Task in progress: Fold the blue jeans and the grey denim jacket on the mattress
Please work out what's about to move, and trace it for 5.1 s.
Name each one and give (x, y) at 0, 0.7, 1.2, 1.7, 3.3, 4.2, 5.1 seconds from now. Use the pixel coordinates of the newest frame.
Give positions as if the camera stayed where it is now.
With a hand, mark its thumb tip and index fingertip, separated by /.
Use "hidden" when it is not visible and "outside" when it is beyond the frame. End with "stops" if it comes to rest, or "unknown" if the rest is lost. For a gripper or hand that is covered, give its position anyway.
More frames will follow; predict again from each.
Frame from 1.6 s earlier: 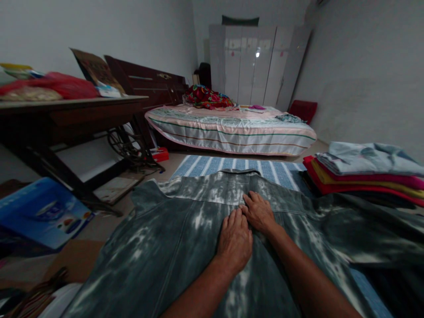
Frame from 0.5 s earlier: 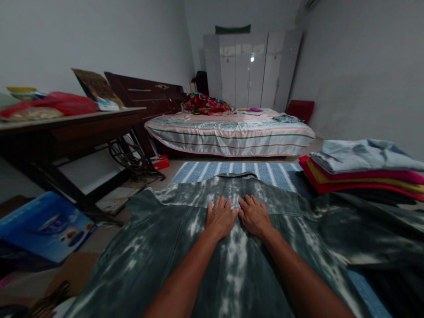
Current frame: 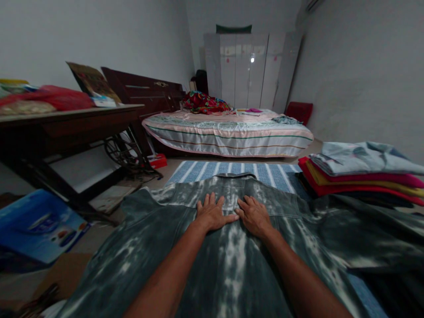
grey tie-dye denim jacket: (224, 247) (224, 247) (224, 247) (207, 242) (215, 247) (217, 251) (221, 250)
left hand: (237, 216)/(222, 197) (237, 217)/(243, 207) (239, 219)/(243, 206) (265, 235)/(263, 219) unknown
right hand: (237, 209)/(237, 202) (241, 212)/(244, 199) (245, 207)/(246, 198) (229, 176)/(231, 171) (237, 196)/(229, 194) (233, 192)/(233, 191) (234, 187)/(231, 181)

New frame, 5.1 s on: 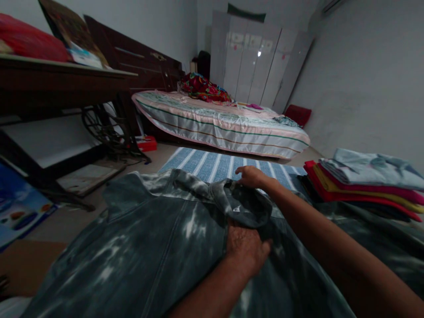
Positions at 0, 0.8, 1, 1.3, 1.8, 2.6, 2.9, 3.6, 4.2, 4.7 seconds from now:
left hand: (274, 239)/(261, 215) (269, 231)/(247, 209) (268, 230)/(246, 207) (267, 230)/(246, 206) (251, 208)/(244, 206) (260, 239)/(245, 213) (262, 277)/(247, 239) outside/(247, 289) outside outside
right hand: (239, 183)/(235, 176) (258, 163)/(256, 157) (234, 185)/(231, 179) (231, 187)/(232, 179) (260, 316)/(250, 278) outside outside outside outside outside

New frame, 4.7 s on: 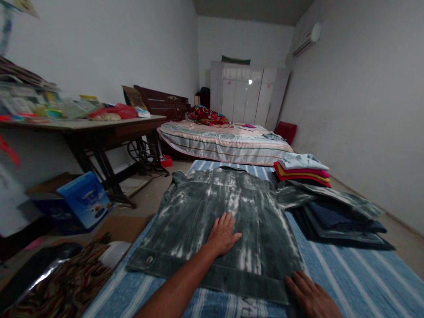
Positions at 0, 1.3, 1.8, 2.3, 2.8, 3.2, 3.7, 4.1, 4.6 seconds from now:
left hand: (241, 234)/(235, 219) (233, 238)/(232, 224) (242, 186)/(235, 180) (243, 181)/(236, 177) (240, 178)/(232, 174) (229, 173)/(220, 170) (235, 171)/(230, 169) (256, 181)/(253, 179) (264, 184)/(262, 180)
right hand: (306, 295)/(283, 280) (254, 196)/(258, 191) (254, 199)/(258, 193) (254, 196)/(258, 191) stops

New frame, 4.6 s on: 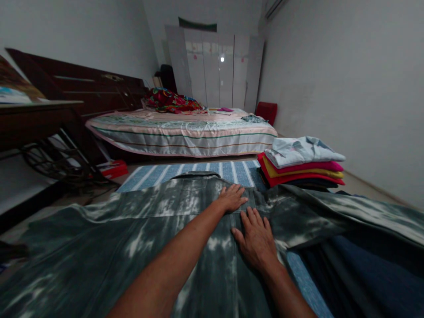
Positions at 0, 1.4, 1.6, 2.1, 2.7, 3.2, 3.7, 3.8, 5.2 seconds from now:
left hand: (248, 199)/(245, 190) (239, 264)/(231, 241) (225, 296)/(216, 262) (211, 313)/(206, 271) (213, 317)/(208, 273) (155, 300)/(159, 277) (148, 269)/(145, 257) (146, 267)/(141, 256) (142, 209)/(143, 207)
right hand: (235, 228)/(242, 213) (244, 231)/(249, 219) (238, 242)/(245, 226) (254, 273)/(259, 250) outside/(265, 304) outside/(270, 308) outside/(266, 311) outside/(265, 312) unknown

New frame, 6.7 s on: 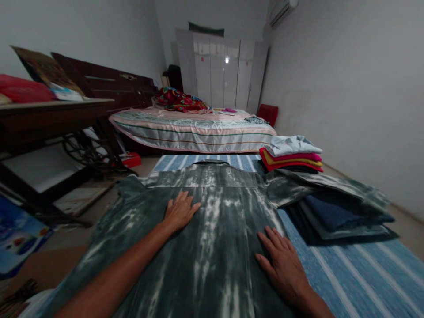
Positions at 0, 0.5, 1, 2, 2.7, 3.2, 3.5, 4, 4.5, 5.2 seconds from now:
left hand: (198, 204)/(193, 201) (191, 253)/(189, 234) (213, 260)/(210, 237) (183, 267)/(177, 242) (183, 266)/(178, 241) (185, 270)/(170, 242) (184, 271)/(170, 243) (183, 272)/(170, 244) (182, 272)/(170, 245) (185, 276)/(173, 248)
right hand: (258, 255)/(258, 235) (259, 255)/(260, 234) (260, 250)/(262, 230) (269, 240)/(271, 235) (269, 241)/(271, 234) (268, 243)/(270, 232) (268, 244)/(269, 232) (268, 244)/(269, 232) (268, 245)/(270, 232) (270, 248)/(273, 236)

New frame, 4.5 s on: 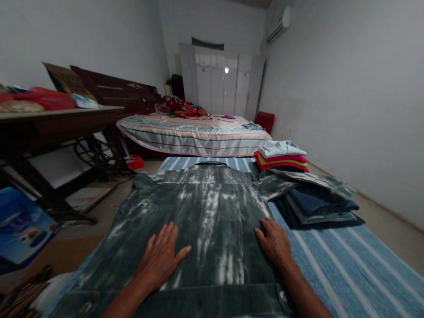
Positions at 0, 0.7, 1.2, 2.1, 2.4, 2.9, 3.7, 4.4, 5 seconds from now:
grey tie-dye denim jacket: (201, 225) (201, 225) (201, 225) (201, 225) (201, 225) (201, 225) (201, 225) (201, 225) (219, 199)
left hand: (187, 247)/(177, 229) (190, 249)/(179, 231) (193, 253)/(180, 233) (195, 254)/(182, 234) (193, 251)/(181, 231) (191, 248)/(180, 230) (204, 244)/(195, 228) (305, 197)/(308, 184) (303, 151)/(303, 158)
right hand: (257, 229)/(260, 220) (259, 231)/(262, 224) (261, 234)/(266, 227) (262, 235)/(267, 227) (261, 232)/(265, 225) (260, 231)/(263, 223) (270, 237)/(267, 227) (270, 234)/(264, 217) (268, 235)/(265, 224)

